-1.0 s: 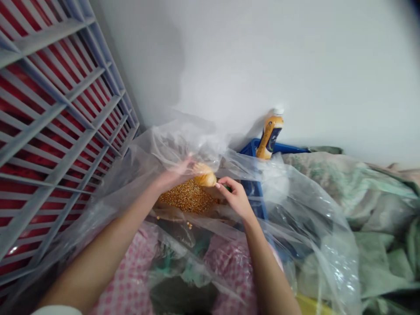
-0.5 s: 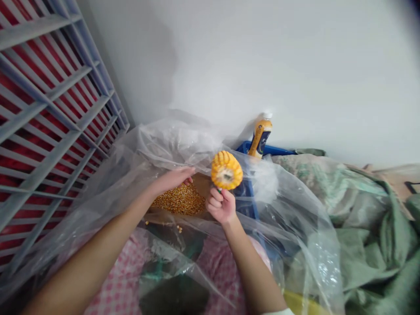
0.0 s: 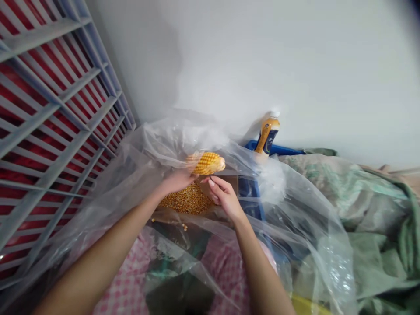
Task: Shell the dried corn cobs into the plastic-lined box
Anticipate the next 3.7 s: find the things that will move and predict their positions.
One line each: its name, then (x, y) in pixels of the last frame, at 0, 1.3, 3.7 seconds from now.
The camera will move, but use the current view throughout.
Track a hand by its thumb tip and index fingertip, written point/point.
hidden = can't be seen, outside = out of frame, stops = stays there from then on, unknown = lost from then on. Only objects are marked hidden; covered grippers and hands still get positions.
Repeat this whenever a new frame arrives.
small green-handled pick tool: hidden (228, 196) (224, 171)
left hand: (201, 174)/(202, 174) (198, 156)/(210, 169) unknown
right hand: (211, 182)/(204, 185) (219, 184)/(212, 188) (225, 173)/(221, 181)

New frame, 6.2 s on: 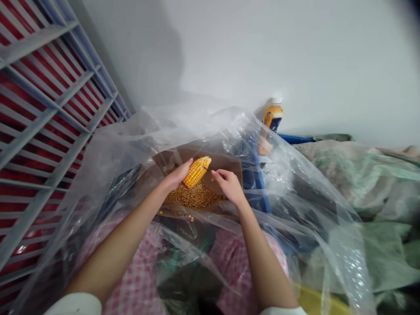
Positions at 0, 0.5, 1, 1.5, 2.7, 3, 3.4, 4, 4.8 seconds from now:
yellow dried corn cob: (197, 171) (137, 130) (165, 140) (195, 169) (198, 172) (199, 176) (197, 179) (196, 179) (195, 191)
small green-handled pick tool: (208, 170) (220, 165) (291, 155) (214, 173) (214, 173) (213, 178) (211, 182) (210, 181) (208, 191)
large clear plastic sheet: (213, 136) (211, 138) (208, 145) (214, 148) stops
left hand: (193, 160)/(199, 174) (129, 137)/(150, 129) (154, 136)/(170, 140) (191, 159)/(201, 169) (193, 160)/(204, 173) (196, 162)/(204, 178) (197, 167)/(204, 182) (196, 168)/(205, 182) (196, 187)/(201, 192)
right hand: (213, 172)/(213, 183) (225, 166)/(222, 177) (284, 158)/(269, 158) (218, 174)/(217, 182) (217, 175)/(221, 189) (215, 179)/(220, 192) (213, 183)/(218, 193) (211, 181)/(216, 193) (207, 191)/(212, 197)

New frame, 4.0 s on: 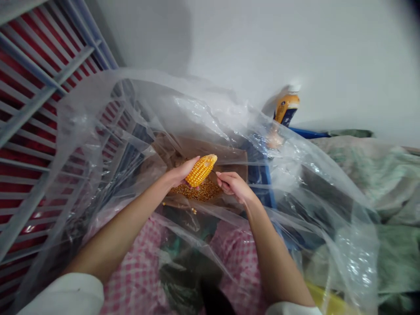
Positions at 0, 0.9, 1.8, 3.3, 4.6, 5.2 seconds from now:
yellow dried corn cob: (201, 170) (199, 182) (203, 178) (206, 168) (205, 165) (205, 175)
small green-handled pick tool: (215, 173) (212, 183) (214, 175) (216, 171) (212, 174) (214, 169)
left hand: (201, 159)/(209, 174) (200, 178)/(205, 184) (201, 179)/(210, 179) (199, 161)/(210, 166) (199, 156)/(205, 164) (203, 165)/(210, 176)
right hand: (216, 173)/(221, 185) (212, 183)/(216, 189) (213, 174)/(216, 181) (218, 172)/(220, 180) (214, 173)/(214, 184) (214, 173)/(217, 182)

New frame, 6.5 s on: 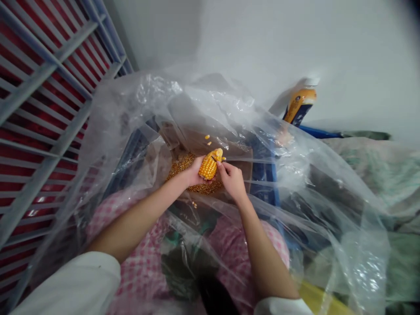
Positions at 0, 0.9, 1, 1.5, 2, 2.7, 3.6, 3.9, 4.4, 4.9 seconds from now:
yellow dried corn cob: (210, 164) (210, 161) (211, 163) (211, 159) (211, 163) (220, 174) stops
small green-handled pick tool: (217, 161) (221, 162) (219, 158) (223, 163) (217, 159) (237, 165) (235, 165) (235, 163) stops
left hand: (208, 156)/(216, 164) (206, 153)/(216, 164) (209, 155)/(218, 165) (207, 148)/(217, 159) (207, 157)/(218, 165) (228, 161)/(231, 165) (227, 160)/(232, 163) (233, 167)/(233, 165) (232, 168)/(232, 164) (229, 163)/(232, 163)
right hand: (219, 163)/(221, 176) (223, 165)/(225, 178) (223, 162)/(224, 176) (226, 166)/(234, 180) (221, 161)/(225, 176) (245, 147)/(232, 154) (239, 147)/(231, 155) stops

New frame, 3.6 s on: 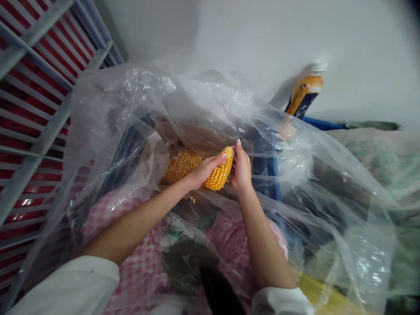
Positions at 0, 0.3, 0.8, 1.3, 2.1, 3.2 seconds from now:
yellow dried corn cob: (219, 171) (219, 171) (220, 171) (220, 170) (218, 171) (203, 144)
small green-handled pick tool: (234, 160) (235, 159) (235, 159) (235, 157) hidden (231, 146)
left hand: (226, 156)/(232, 159) (233, 163)/(233, 161) (232, 163)/(232, 159) (228, 159)/(232, 158) (225, 160)/(227, 160) (189, 128)/(212, 135)
right hand: (238, 141)/(230, 150) (239, 141)/(230, 149) (237, 141)/(230, 150) (238, 142)/(231, 149) (235, 142)/(228, 150) (227, 149)/(224, 157)

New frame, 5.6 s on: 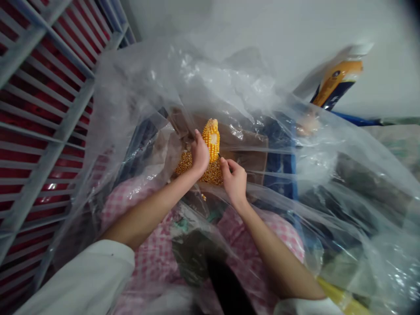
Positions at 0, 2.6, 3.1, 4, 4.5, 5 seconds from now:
yellow dried corn cob: (211, 141) (210, 146) (214, 147) (213, 141) (214, 150) hidden
left hand: (197, 130)/(207, 138) (195, 138)/(205, 139) (209, 142)/(218, 142) (201, 133)/(210, 135) (201, 142)/(216, 143) unknown
right hand: (223, 160)/(220, 173) (219, 163)/(219, 170) (227, 154)/(226, 165) (220, 163)/(219, 170) (223, 156)/(222, 167) (231, 160)/(234, 173)

